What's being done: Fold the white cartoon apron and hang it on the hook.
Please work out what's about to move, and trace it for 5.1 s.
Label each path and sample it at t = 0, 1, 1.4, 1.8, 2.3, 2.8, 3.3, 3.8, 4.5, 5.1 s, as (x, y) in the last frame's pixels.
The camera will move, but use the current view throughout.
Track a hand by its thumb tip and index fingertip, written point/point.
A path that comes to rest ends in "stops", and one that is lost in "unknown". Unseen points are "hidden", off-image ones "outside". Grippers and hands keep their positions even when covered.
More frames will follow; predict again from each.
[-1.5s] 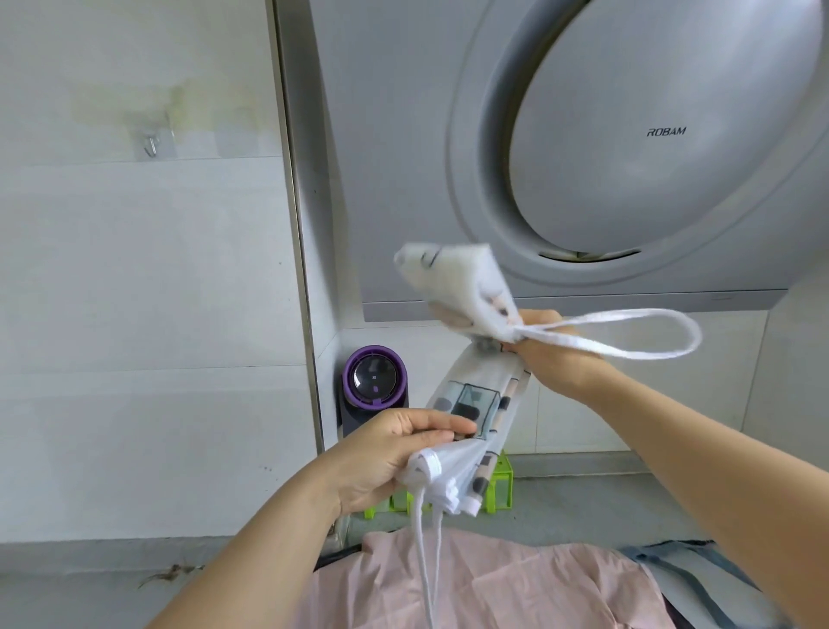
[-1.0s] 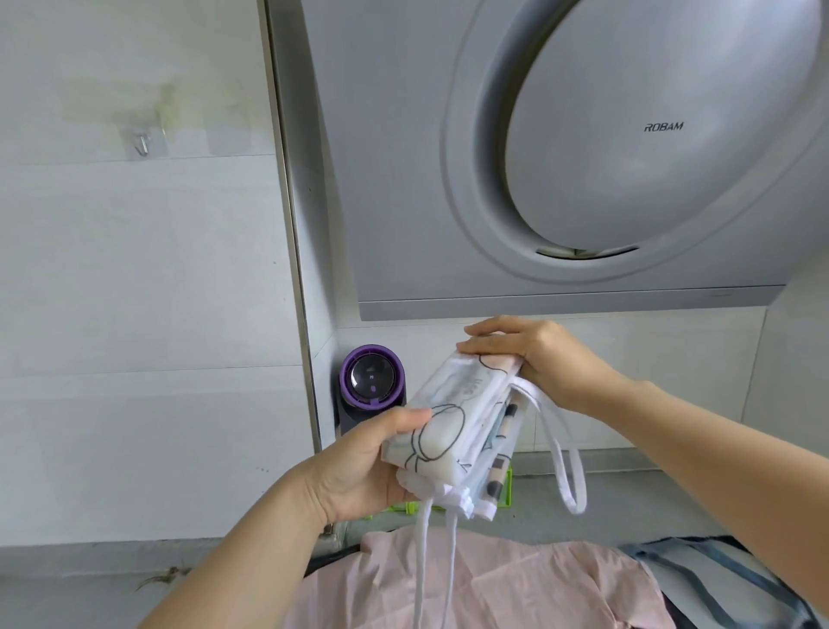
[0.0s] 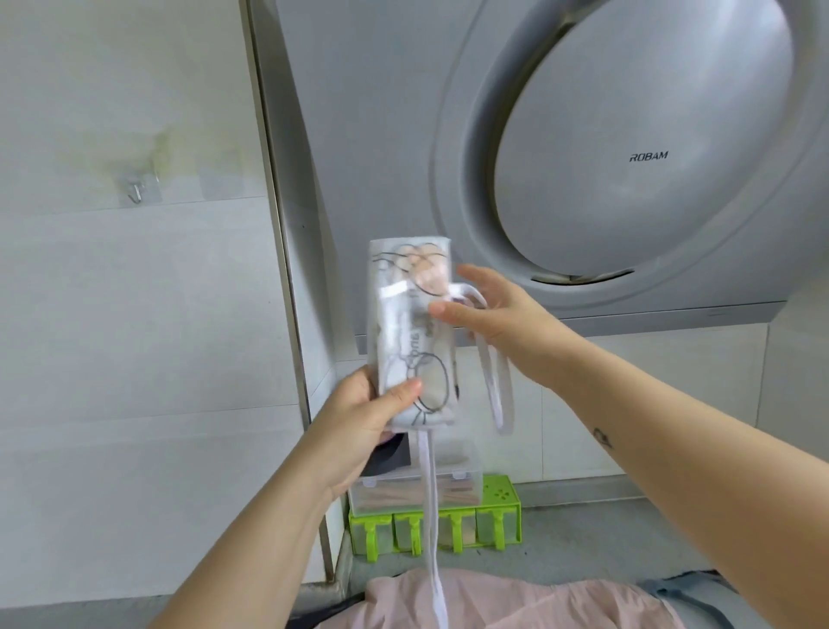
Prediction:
white cartoon apron: (412, 333) (369, 275) (402, 289) (435, 325) (401, 300) (363, 316) (359, 306) (417, 342) (436, 407) (387, 376)
left hand: (420, 381)/(424, 375) (399, 313)/(394, 297) (409, 347)/(401, 318) (430, 388)/(436, 359) (436, 365)/(431, 332) (384, 358)/(388, 331) (384, 353)/(377, 321) (421, 389)/(429, 365) (426, 459)/(433, 425) (404, 385)/(400, 383)
right hand: (430, 311)/(441, 282) (421, 367)/(427, 398) (443, 288)/(427, 327) (473, 130)/(435, 183) (428, 348)/(407, 355) (412, 413)/(409, 447) (419, 387)/(416, 412) (425, 337)/(414, 339) (443, 360)/(438, 348) (487, 353)/(489, 366)

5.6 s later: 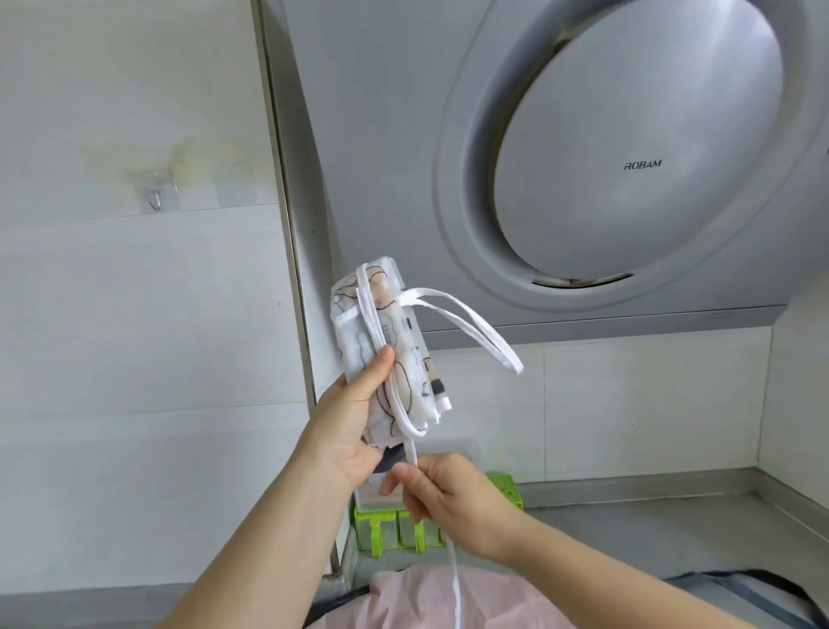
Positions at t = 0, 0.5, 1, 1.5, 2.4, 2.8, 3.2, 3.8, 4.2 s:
white cartoon apron: (386, 350) (412, 390) (441, 457) (444, 403) (416, 382) (433, 370) (440, 408) (450, 421) (448, 425)
left hand: (398, 352)/(409, 347) (417, 402)/(407, 385) (442, 469)/(422, 445) (430, 432)/(430, 403) (412, 388)/(383, 365) (420, 380)/(403, 359) (441, 395)/(420, 379) (408, 465)/(413, 433) (393, 412)/(401, 421)
right hand: (393, 458)/(383, 494) (440, 418)/(447, 441) (442, 356)/(433, 391) (438, 451)/(429, 448) (441, 411)/(435, 442) (434, 388)/(454, 415) (421, 372)/(438, 399) (432, 383)/(453, 402) (432, 400)/(463, 414)

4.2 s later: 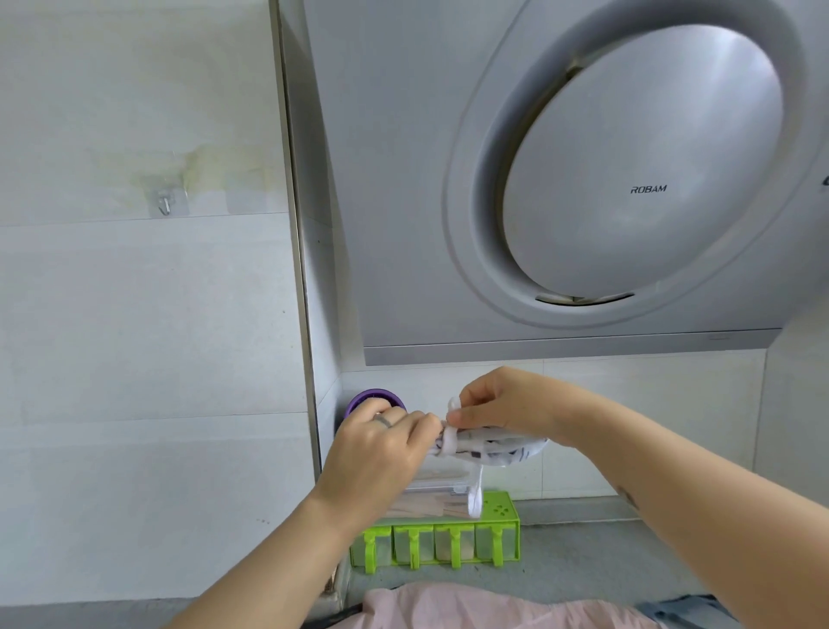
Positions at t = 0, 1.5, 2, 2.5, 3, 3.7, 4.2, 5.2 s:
white cartoon apron: (456, 441) (433, 412) (451, 401) (425, 392) (430, 392) (414, 381) (423, 395) (612, 422)
left hand: (399, 425)/(408, 435) (454, 428)/(456, 421) (477, 407)/(475, 396) (446, 393)/(446, 385) (454, 391)/(455, 383) (435, 387)/(429, 384) (448, 405)/(446, 396) (460, 403)/(499, 412)
right hand: (441, 415)/(473, 430) (495, 399)/(497, 409) (464, 377)/(482, 376) (450, 385)/(440, 376) (437, 388)/(458, 395) (459, 368)/(469, 373) (471, 396)/(483, 406) (619, 377)/(580, 385)

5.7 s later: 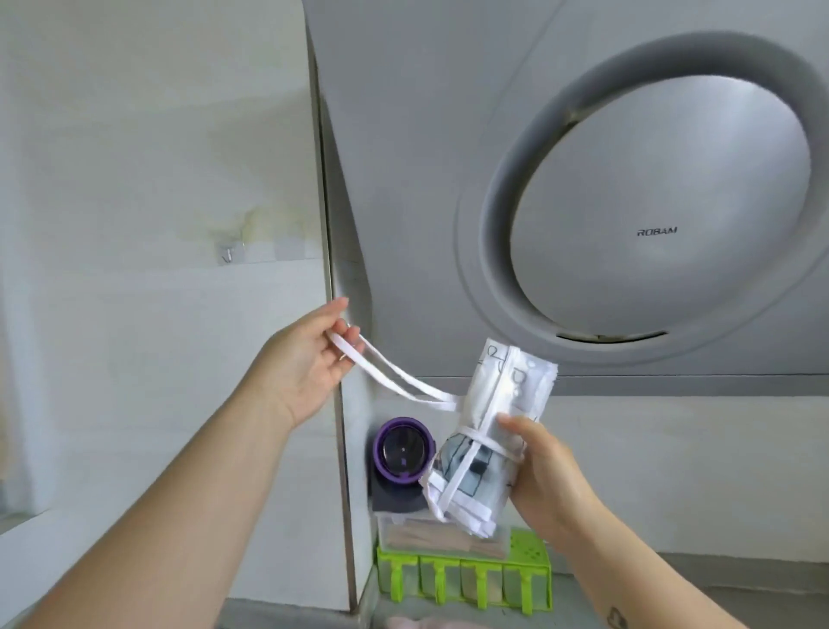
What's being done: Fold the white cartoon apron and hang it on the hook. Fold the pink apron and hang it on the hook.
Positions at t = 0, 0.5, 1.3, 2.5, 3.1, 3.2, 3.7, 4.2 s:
white cartoon apron: (490, 438) (242, 383) (240, 352) (233, 378) (235, 379) (240, 377) (232, 384) (232, 384)
pink apron: (434, 624) (434, 624) (434, 624) (434, 624) (434, 624) (434, 624) (434, 624) outside
left hand: (347, 309)/(353, 307) (206, 221)/(220, 211) (207, 243)/(219, 232) (224, 370)/(206, 348) (232, 400)/(225, 363) (231, 405)/(226, 370) outside outside
right hand: (492, 420)/(473, 409) (270, 355)/(286, 334) (261, 349)/(265, 322) (240, 373)/(261, 354) (272, 379)/(282, 352) (278, 398)/(283, 373) outside outside

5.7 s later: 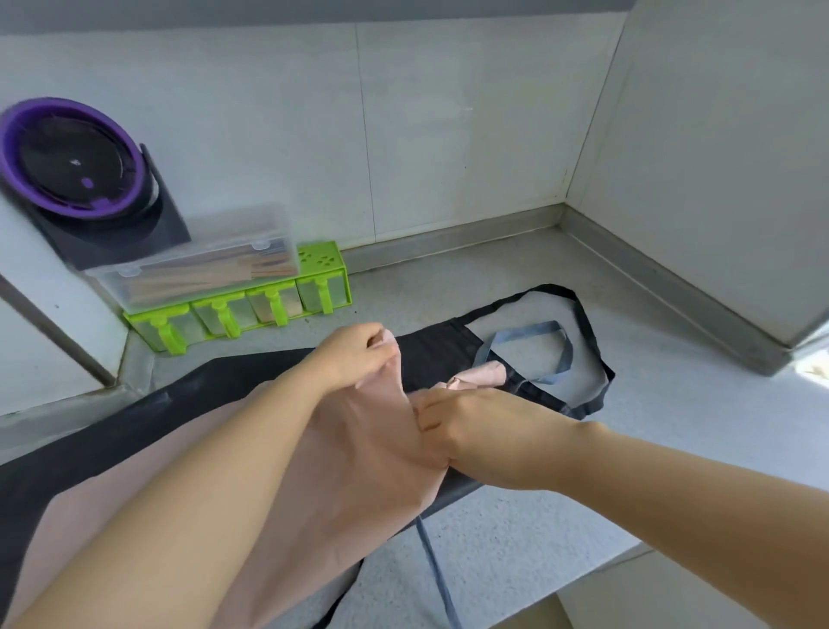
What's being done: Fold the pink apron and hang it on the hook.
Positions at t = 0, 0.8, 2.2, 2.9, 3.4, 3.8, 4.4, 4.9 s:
pink apron: (330, 486) (187, 283) (260, 402) (212, 376) (242, 482) (232, 491) (207, 476) (217, 265)
left hand: (392, 343)/(372, 353) outside outside outside outside (33, 488)/(53, 459) (134, 505)/(137, 440) unknown
right hand: (466, 432)/(460, 453) (106, 79)/(60, 39) (377, 275)/(412, 267) (514, 210)/(496, 182) (495, 333)/(492, 345) (381, 389)/(371, 370) (339, 354)/(347, 353) outside

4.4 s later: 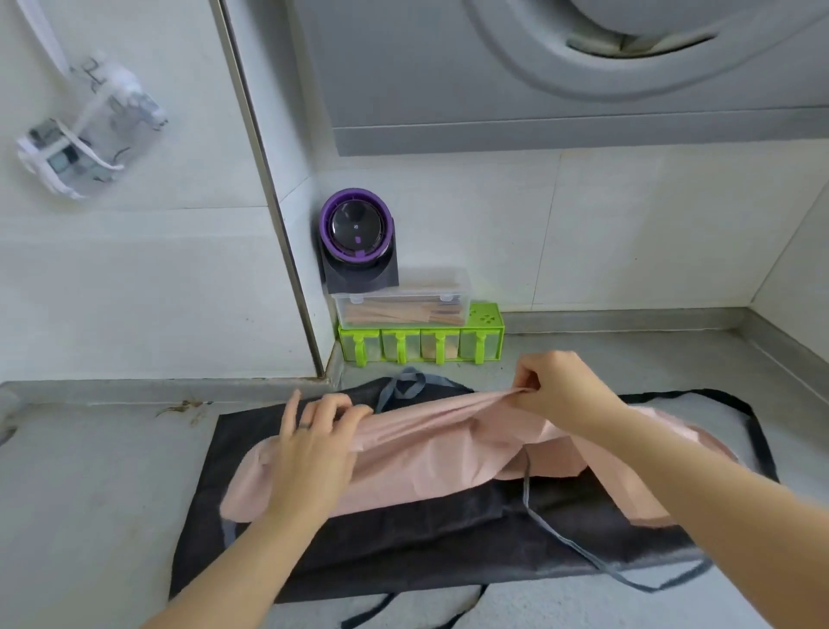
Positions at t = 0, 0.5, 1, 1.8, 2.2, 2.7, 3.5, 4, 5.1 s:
pink apron: (447, 447) (490, 319) (497, 304) (509, 319) (515, 339) (511, 359) (433, 355) (416, 353) (490, 331)
left hand: (344, 462)/(359, 416) (271, 49)/(284, 46) (239, 89)/(251, 116) (236, 182)/(242, 185) (218, 196)/(229, 207) (389, 256)/(375, 284) (255, 220)/(267, 234) (363, 167)/(357, 192) (228, 182)/(241, 160)
right hand: (512, 397)/(524, 397) (627, 147)/(622, 156) (651, 120)/(667, 83) (675, 134)/(739, 162) (681, 156)/(709, 172) (552, 215)/(577, 225) (618, 231)/(611, 222) (505, 259)/(502, 253) (785, 155)/(745, 161)

